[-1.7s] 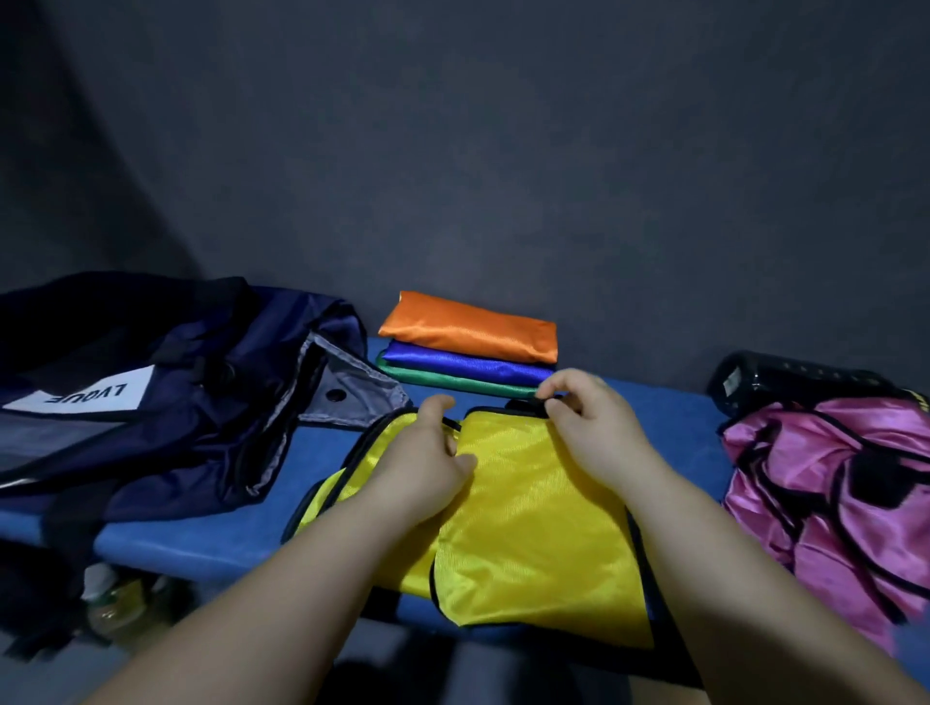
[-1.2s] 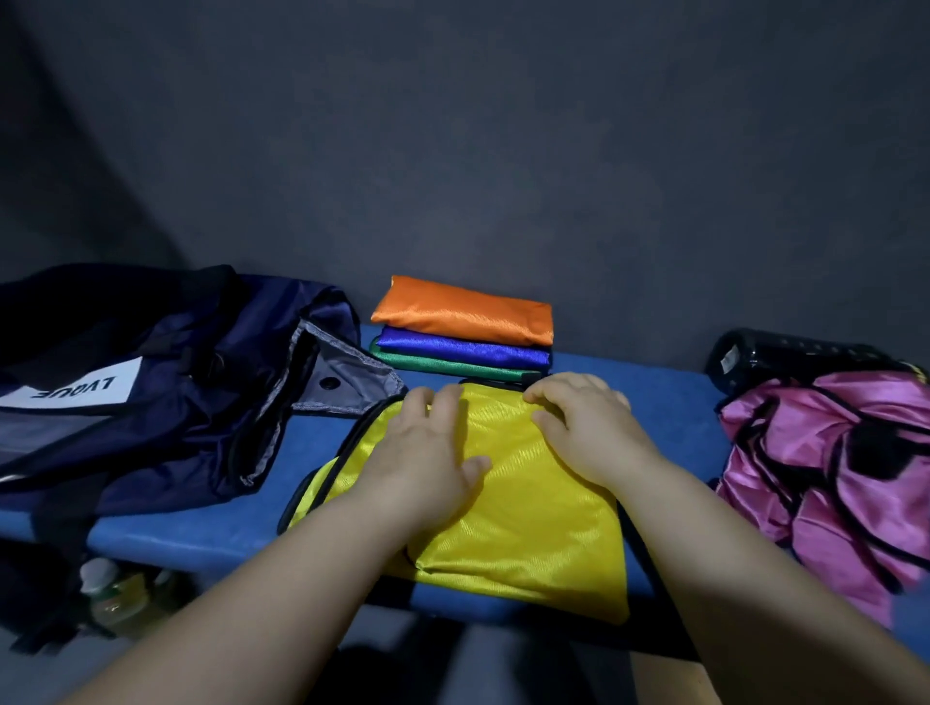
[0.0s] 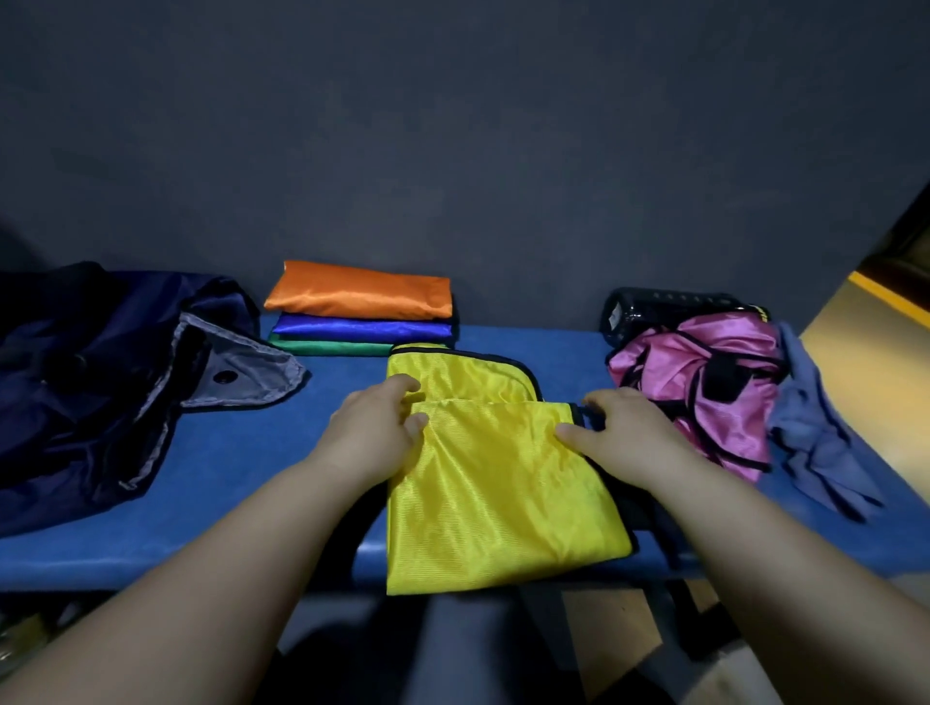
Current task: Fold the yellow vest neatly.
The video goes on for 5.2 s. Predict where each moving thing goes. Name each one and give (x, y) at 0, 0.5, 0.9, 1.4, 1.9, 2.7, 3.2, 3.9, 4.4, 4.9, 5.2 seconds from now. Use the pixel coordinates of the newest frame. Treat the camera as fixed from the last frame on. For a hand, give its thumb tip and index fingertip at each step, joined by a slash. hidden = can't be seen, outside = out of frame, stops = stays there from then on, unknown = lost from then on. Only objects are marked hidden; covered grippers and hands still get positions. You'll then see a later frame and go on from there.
yellow vest with black trim: (487, 472) (488, 473) (482, 471) (493, 474) (495, 474) (491, 474) (494, 435) (481, 436) (480, 438) (481, 441) (483, 447)
left hand: (425, 411)/(418, 383) (415, 400)/(409, 391) (487, 473)/(480, 411) (472, 480)/(465, 398) (464, 513)/(475, 430) (383, 494)/(427, 470) (431, 448)/(432, 435) (416, 421)/(391, 391) (410, 461)/(394, 403) (401, 460)/(387, 407) (404, 471)/(391, 406)
right hand: (553, 425)/(583, 396) (547, 423)/(570, 409) (500, 445)/(505, 399) (569, 421)/(573, 375) (557, 487)/(538, 420) (597, 562)/(568, 486) (602, 437)/(600, 439) (573, 389)/(595, 386) (550, 514)/(590, 491) (577, 495)/(630, 496) (589, 507)/(619, 498)

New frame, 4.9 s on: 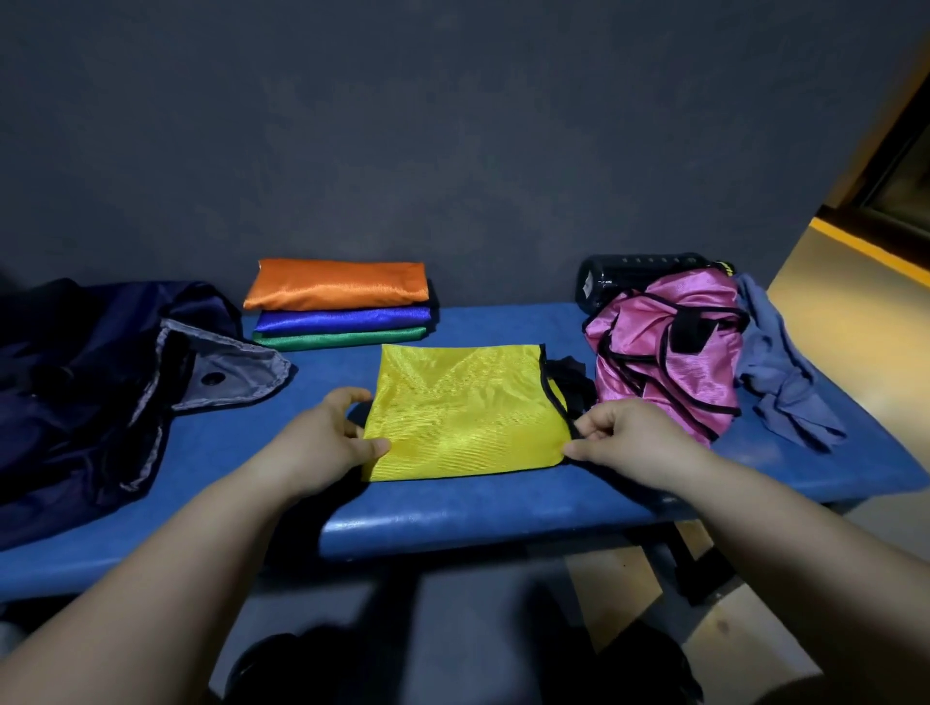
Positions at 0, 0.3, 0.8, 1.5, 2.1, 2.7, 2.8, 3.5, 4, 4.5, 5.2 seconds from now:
yellow vest with black trim: (465, 413) (468, 418) (472, 418) (473, 418) (457, 440) (456, 441) (457, 443) (470, 467) (477, 404) (490, 322) (499, 408)
left hand: (390, 439)/(373, 390) (394, 448)/(376, 389) (467, 424)/(457, 383) (460, 429)/(446, 378) (389, 377)/(398, 335) (448, 438)/(423, 375) (440, 435)/(411, 374) (405, 370)/(388, 384) (409, 328)/(405, 324) (421, 359)/(433, 309) (438, 396)/(433, 400)
right hand: (560, 453)/(607, 447) (572, 463)/(598, 451) (485, 429)/(502, 376) (493, 404)/(489, 352) (497, 433)/(533, 442) (477, 437)/(474, 381) (478, 435)/(477, 379) (516, 422)/(556, 391) (526, 349)/(515, 340) (561, 320)/(556, 317) (554, 397)/(554, 395)

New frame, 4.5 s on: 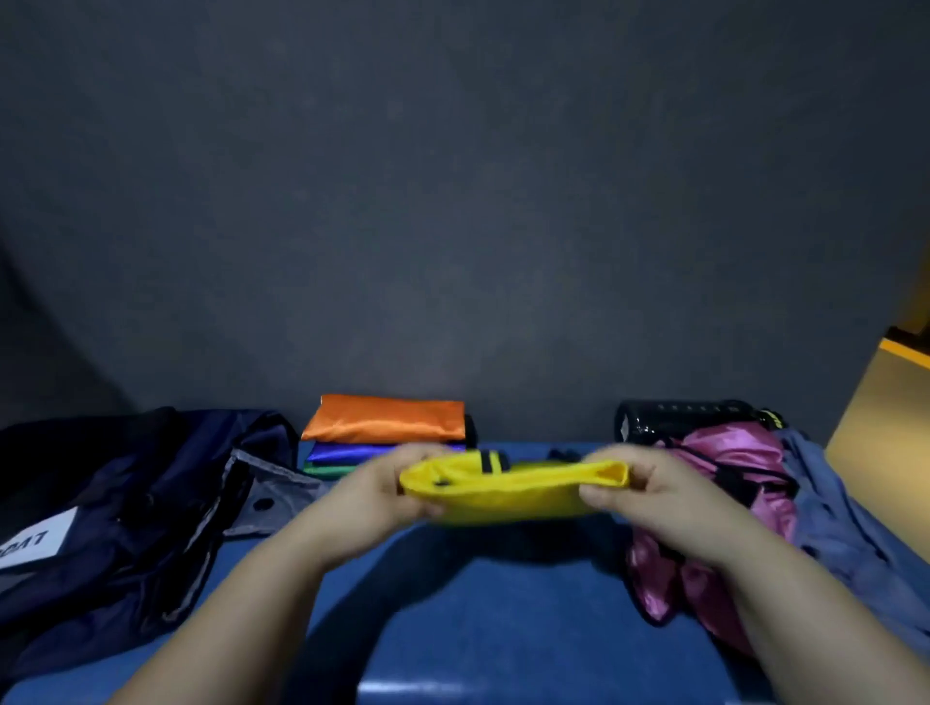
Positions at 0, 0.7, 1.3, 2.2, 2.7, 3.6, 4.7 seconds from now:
yellow vest with black trim: (511, 487) (526, 567) (531, 570) (519, 568) (526, 560) (528, 587) (508, 587)
left hand: (446, 517)/(461, 468) (464, 550)/(459, 552) (486, 588)/(512, 567) (472, 629)/(482, 549) (461, 589)/(457, 566) (516, 587)/(519, 534) (438, 557)/(425, 521)
right hand: (579, 492)/(574, 489) (584, 562)/(587, 556) (582, 570)/(595, 562) (588, 654)/(566, 567) (605, 635)/(574, 589) (574, 560)/(577, 524) (575, 584)/(574, 533)

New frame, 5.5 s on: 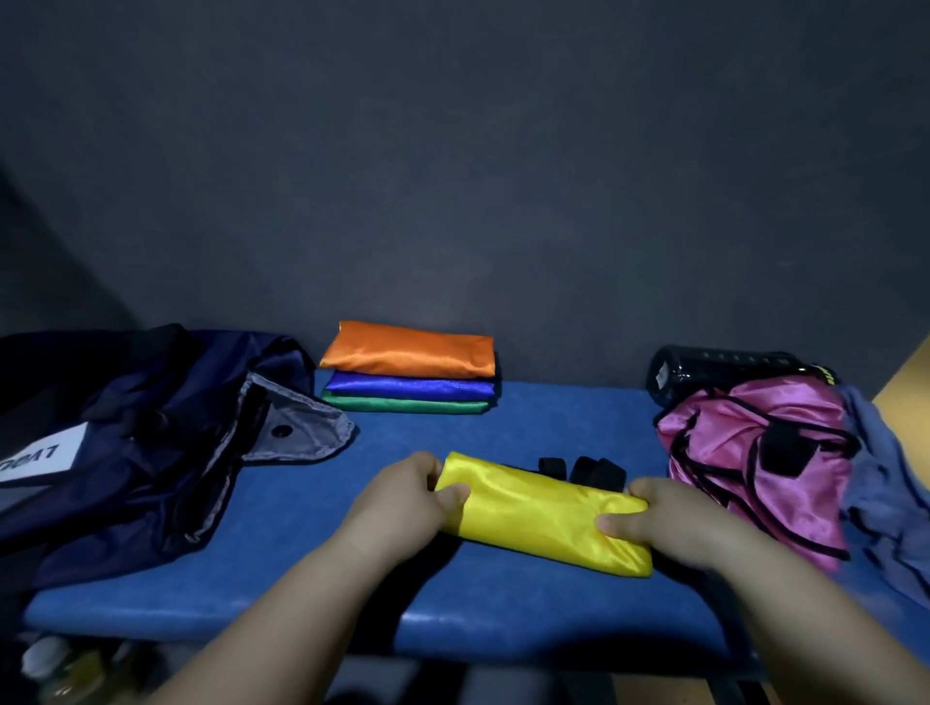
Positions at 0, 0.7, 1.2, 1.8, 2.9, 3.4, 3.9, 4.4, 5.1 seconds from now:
yellow vest with black trim: (542, 515) (414, 316) (417, 326) (407, 327) (399, 327) (394, 327) (391, 330) (415, 321) (417, 327)
left hand: (467, 480)/(442, 488) (349, 314)/(340, 302) (354, 320)/(370, 289) (398, 342)/(375, 294) (398, 341)/(374, 299) (399, 342)/(375, 300) (399, 346)/(378, 309) (390, 327)/(358, 290) (386, 329)/(360, 303)
right hand: (591, 523)/(618, 516) (469, 301)/(480, 295) (467, 317)/(473, 302) (454, 312)/(457, 302) (423, 315)/(437, 287) (406, 312)/(428, 317) (389, 315)/(423, 327) (458, 316)/(473, 305) (435, 358)/(472, 319)

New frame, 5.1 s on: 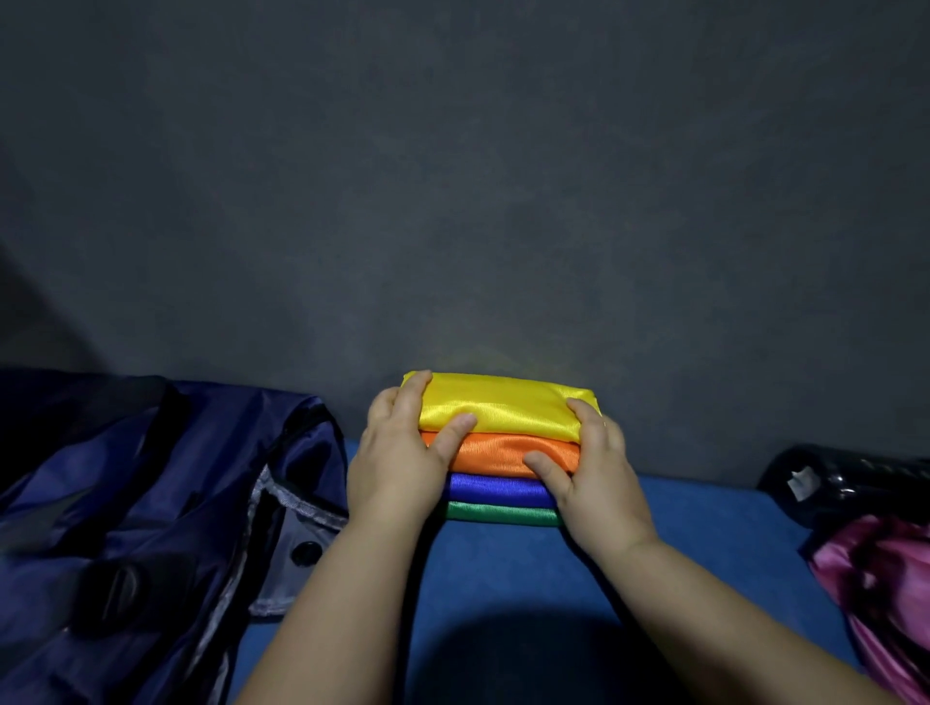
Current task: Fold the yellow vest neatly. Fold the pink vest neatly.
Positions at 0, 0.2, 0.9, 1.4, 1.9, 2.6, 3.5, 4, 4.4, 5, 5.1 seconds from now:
pink vest with black trim: (879, 596) (879, 596) (879, 596) hidden outside outside outside hidden outside outside outside
left hand: (465, 408)/(424, 365) (469, 409)/(425, 364) (721, 565)/(633, 462) outside/(882, 618) outside/(896, 555) (873, 591)/(875, 568) outside/(677, 647) (668, 642)/(673, 594) outside/(588, 617) (595, 584)/(622, 606) (576, 570)/(606, 587)
right hand: (526, 450)/(568, 395) (525, 452)/(567, 399) (762, 548)/(769, 501) outside outside outside (785, 673)/(775, 632) outside outside outside (901, 687)/outside

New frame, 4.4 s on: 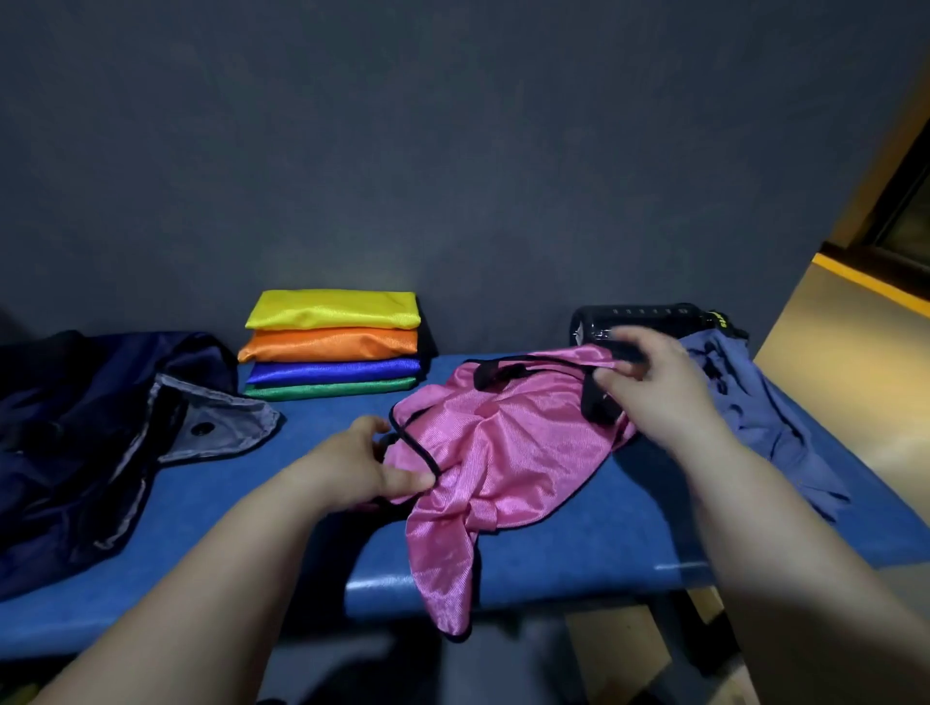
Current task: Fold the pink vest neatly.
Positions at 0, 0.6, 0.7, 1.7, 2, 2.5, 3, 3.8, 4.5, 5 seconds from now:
pink vest with black trim: (494, 451) (475, 443) (481, 441) (467, 426) (494, 423) (473, 434) (471, 419) (480, 436) (497, 437) (499, 433)
left hand: (435, 481)/(391, 429) (370, 396)/(376, 399) (358, 390)/(375, 395) (376, 474)/(371, 423) (363, 452)/(369, 442) (386, 410)/(387, 402) (349, 372)/(349, 374) (460, 445)/(454, 411) (472, 411)/(446, 416) (477, 395)/(465, 397)
right hand: (592, 371)/(596, 335) (545, 435)/(545, 438) (564, 423)/(565, 422) (511, 423)/(508, 429) (623, 370)/(617, 365) (492, 443)/(504, 424) (536, 465)/(554, 455) (481, 405)/(477, 408) (514, 360)/(518, 365) (472, 443)/(482, 401)

